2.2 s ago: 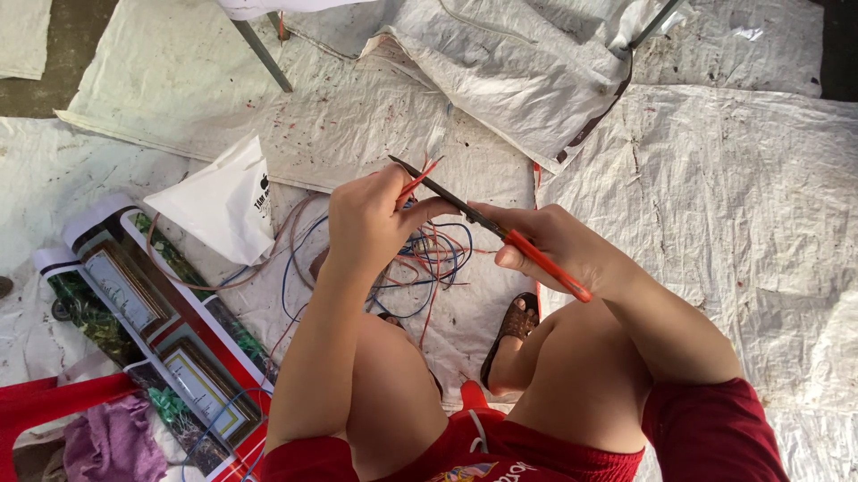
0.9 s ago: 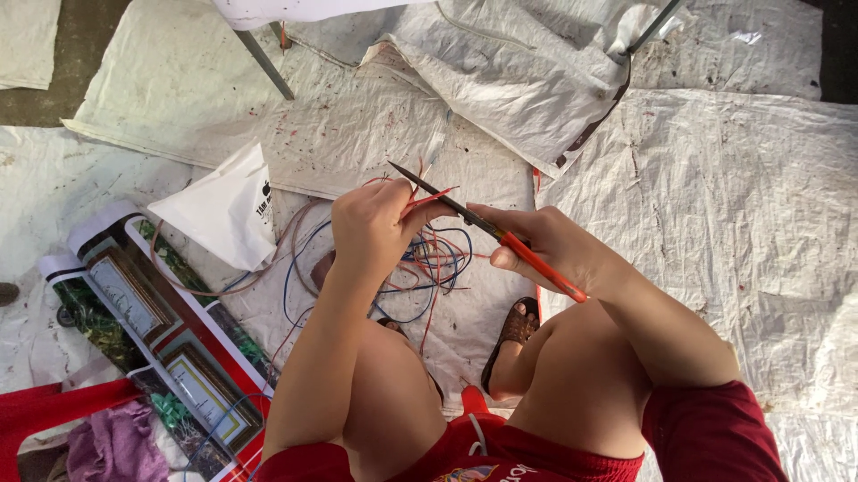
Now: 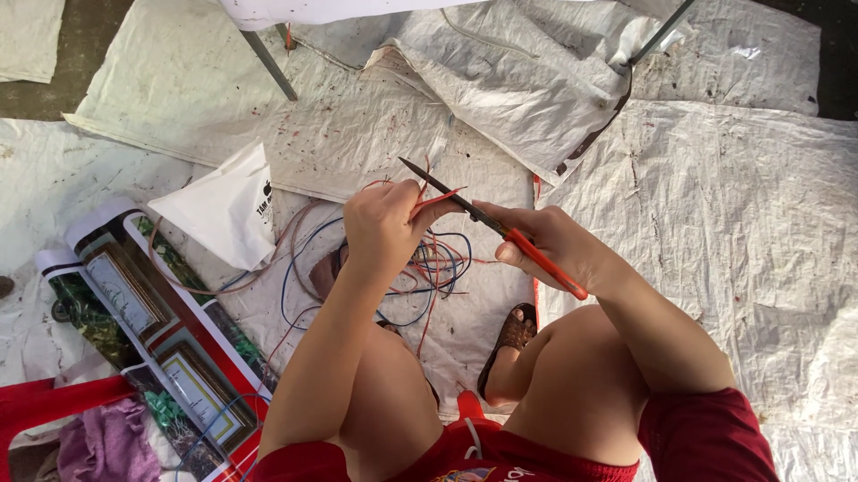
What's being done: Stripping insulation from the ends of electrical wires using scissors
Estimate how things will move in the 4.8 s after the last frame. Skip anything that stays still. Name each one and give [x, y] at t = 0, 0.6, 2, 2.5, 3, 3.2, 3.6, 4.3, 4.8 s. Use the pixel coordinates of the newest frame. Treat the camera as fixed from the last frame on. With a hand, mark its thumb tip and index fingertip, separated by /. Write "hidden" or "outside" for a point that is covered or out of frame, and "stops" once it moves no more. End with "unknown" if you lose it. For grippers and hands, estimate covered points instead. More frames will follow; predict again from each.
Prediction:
scissors with orange and yellow handles: [496, 228] [495, 225] [566, 157] [532, 150] [575, 127] [586, 123] [547, 145] [538, 154] [582, 130]
red electrical wire with split ends: [421, 204] [420, 208] [421, 201] [447, 213] [441, 209] [439, 205] [445, 207] stops
left hand: [462, 202]/[406, 220] [460, 196]/[405, 223] [462, 224]/[404, 229] [482, 247]/[421, 237] [476, 238]/[417, 234] [473, 238]/[422, 225] [478, 242]/[422, 234] [485, 246]/[432, 235] [484, 244]/[432, 228]
right hand: [489, 250]/[476, 205] [495, 239]/[475, 205] [522, 195]/[530, 141] [481, 181]/[500, 128] [516, 150]/[546, 98] [517, 154]/[559, 94] [490, 175]/[516, 121] [478, 181]/[508, 126] [525, 145]/[559, 99]

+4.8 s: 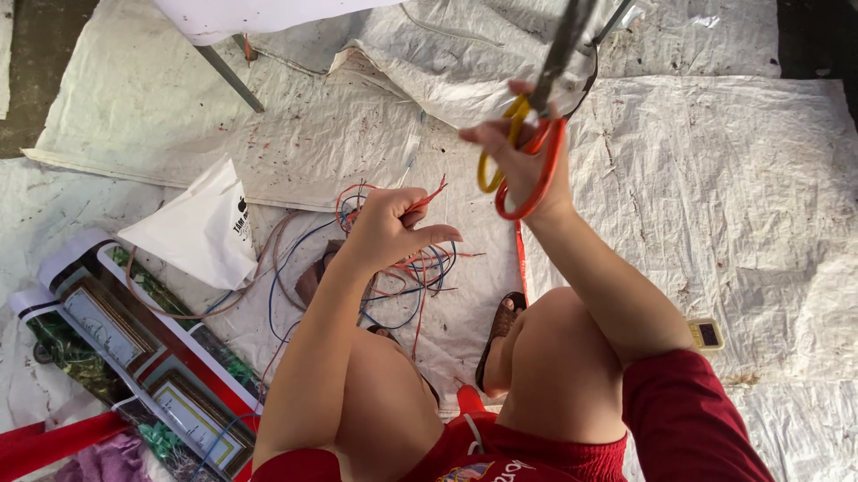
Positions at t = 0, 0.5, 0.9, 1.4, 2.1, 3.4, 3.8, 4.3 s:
scissors with orange and yellow handles: [536, 112] [532, 110] [506, 123] [496, 127] [539, 100] [452, 161] [449, 165] [452, 172]
red electrical wire with split ends: [418, 205] [429, 209] [414, 199] [419, 201] [393, 165] [361, 146] [375, 150] [370, 153]
left hand: [456, 238]/[403, 227] [463, 240]/[411, 233] [448, 226]/[398, 233] [452, 224]/[405, 232] [361, 162]/[410, 191] [373, 149]/[383, 135] [389, 146]/[401, 147] [392, 162]/[405, 163]
right hand: [482, 134]/[509, 84] [474, 138]/[506, 77] [469, 146]/[483, 106] [443, 170]/[464, 114] [497, 113]/[510, 82] [454, 193]/[445, 141] [449, 197]/[438, 146] [454, 217]/[443, 145]

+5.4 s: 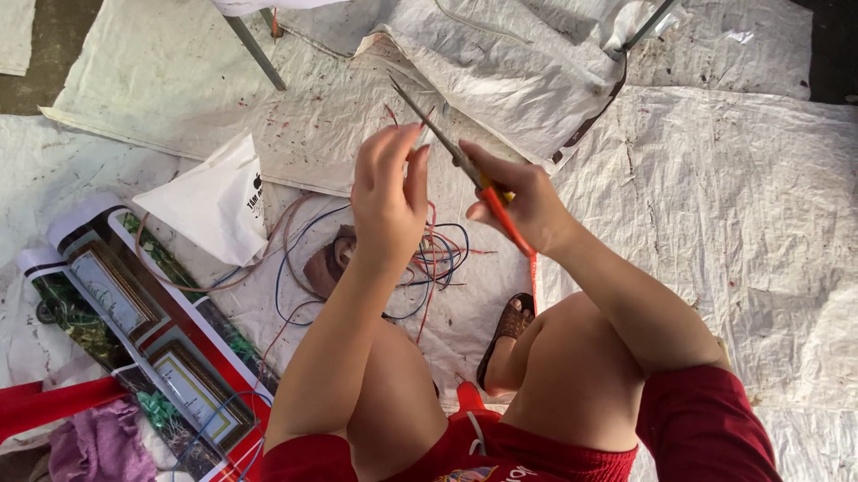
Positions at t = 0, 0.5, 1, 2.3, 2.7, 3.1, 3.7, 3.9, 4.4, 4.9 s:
scissors with orange and yellow handles: [472, 171] [463, 184] [488, 187] [487, 196] [488, 195] [486, 193] [484, 203] [477, 205] [476, 203] [481, 187]
red electrical wire with split ends: [399, 130] [400, 147] [423, 202] [432, 193] [427, 183] [429, 189] [421, 189] [420, 189] [422, 186] [400, 174]
left hand: [423, 144]/[415, 119] [395, 147]/[405, 144] [424, 187]/[440, 185] [428, 190]/[442, 189] [421, 185]/[434, 185] [427, 182]/[439, 187] [461, 214]/[425, 198] [456, 193]/[418, 202] [460, 188]/[408, 216] [441, 172]/[387, 204]
right hand: [458, 221]/[460, 147] [444, 237]/[469, 144] [484, 228]/[484, 138] [477, 238]/[479, 163] [485, 241]/[474, 163] [479, 252]/[471, 157] [489, 256]/[463, 173] [485, 250]/[456, 179] [491, 248]/[456, 183] [484, 224]/[466, 168]

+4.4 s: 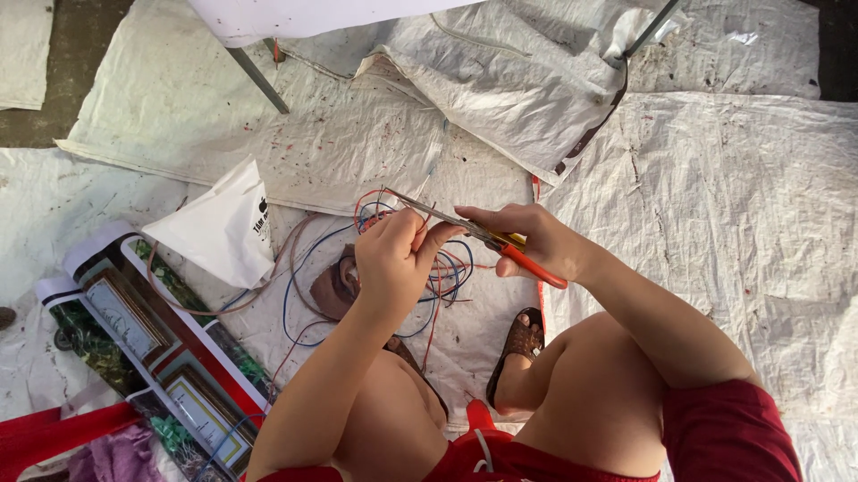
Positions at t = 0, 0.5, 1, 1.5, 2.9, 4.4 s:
scissors with orange and yellow handles: [481, 234] [485, 216] [487, 221] [491, 224] [490, 231] [481, 220]
red electrical wire with split ends: [425, 222] [402, 212] [413, 202] [428, 211] [428, 218] [417, 209]
left hand: [464, 222]/[412, 253] [443, 209]/[390, 243] [415, 211]/[424, 210] [427, 220]/[435, 203] [435, 222]/[430, 204] [413, 215]/[422, 213]
right hand: [498, 281]/[460, 213] [490, 256]/[470, 196] [488, 283]/[473, 184] [477, 284]/[487, 179] [472, 293]/[485, 188] [477, 273]/[464, 191]

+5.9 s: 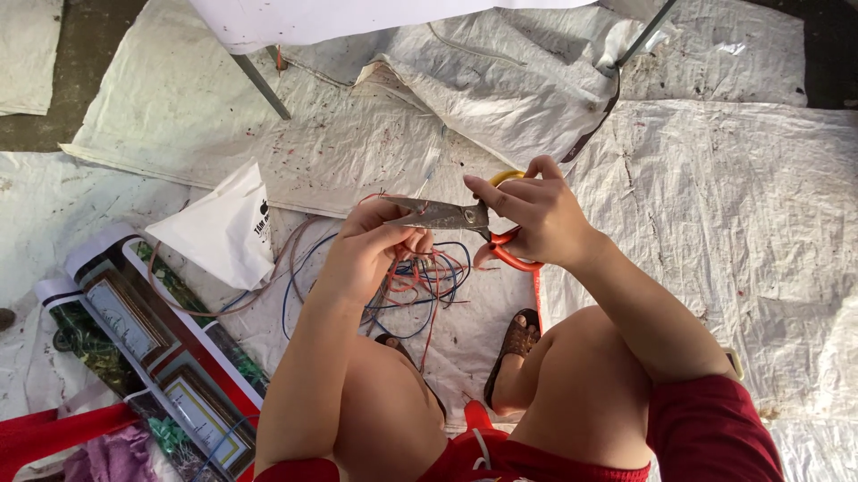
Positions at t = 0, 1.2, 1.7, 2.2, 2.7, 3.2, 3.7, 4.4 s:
scissors with orange and yellow handles: [479, 217] [479, 223] [474, 226] [481, 225] [484, 229] stops
red electrical wire with split ends: [416, 224] [409, 199] [407, 205] [410, 220] [426, 221] [422, 213] [420, 223] [413, 228]
left hand: [412, 222]/[420, 229] [404, 191]/[412, 183] [399, 195]/[406, 191] [411, 220]/[419, 217] [417, 222]/[425, 221] [419, 218]/[422, 228] [458, 221]/[436, 216] [463, 224]/[405, 245]
right hand: [468, 267]/[468, 179] [472, 267]/[461, 200] [464, 276]/[462, 201] [466, 281]/[471, 185] [482, 288]/[469, 193] [503, 281]/[458, 219] [491, 274]/[463, 204] [482, 269]/[463, 216]

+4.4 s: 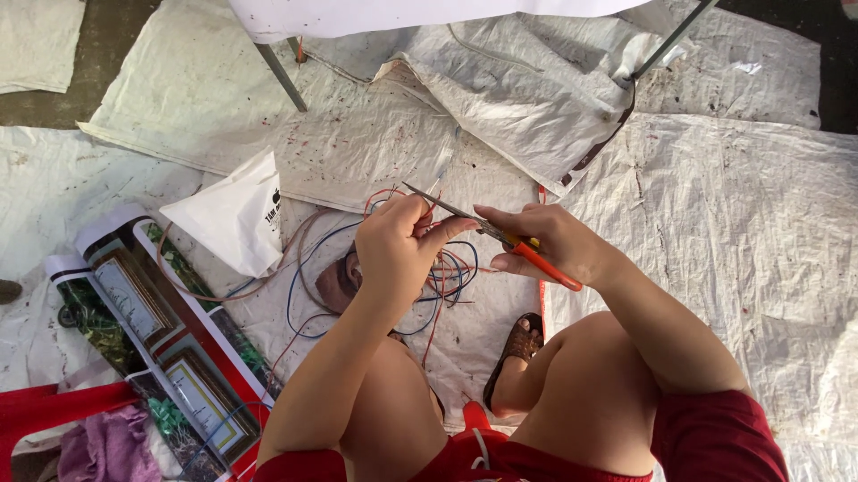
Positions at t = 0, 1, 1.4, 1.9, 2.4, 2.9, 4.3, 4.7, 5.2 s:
scissors with orange and yellow handles: [496, 234] [495, 227] [502, 220] [512, 182] [525, 154] [513, 203] [489, 241] stops
red electrical wire with split ends: [428, 222] [429, 226] [420, 210] [415, 193] [305, 151] [236, 192] hidden hidden hidden
tangle of red and blue wires with sockets: [438, 273] [438, 273] [438, 273] [438, 273] [438, 273] [438, 273] [336, 163] [329, 186] [335, 116]
left hand: [478, 221]/[419, 239] [472, 211]/[414, 243] [468, 208]/[408, 234] [456, 197]/[408, 219] [343, 147]/[318, 152] [253, 185]/[247, 198] [399, 232]/[399, 226] [398, 245]/[395, 246] [363, 220]/[358, 205]
right hand: [491, 268]/[477, 214] [490, 261]/[480, 206] [498, 253]/[486, 197] [498, 191]/[517, 228] [505, 160]/[516, 178] [483, 205]/[507, 190] [505, 260]/[507, 249] [504, 264]/[508, 255] [501, 255]/[503, 245]

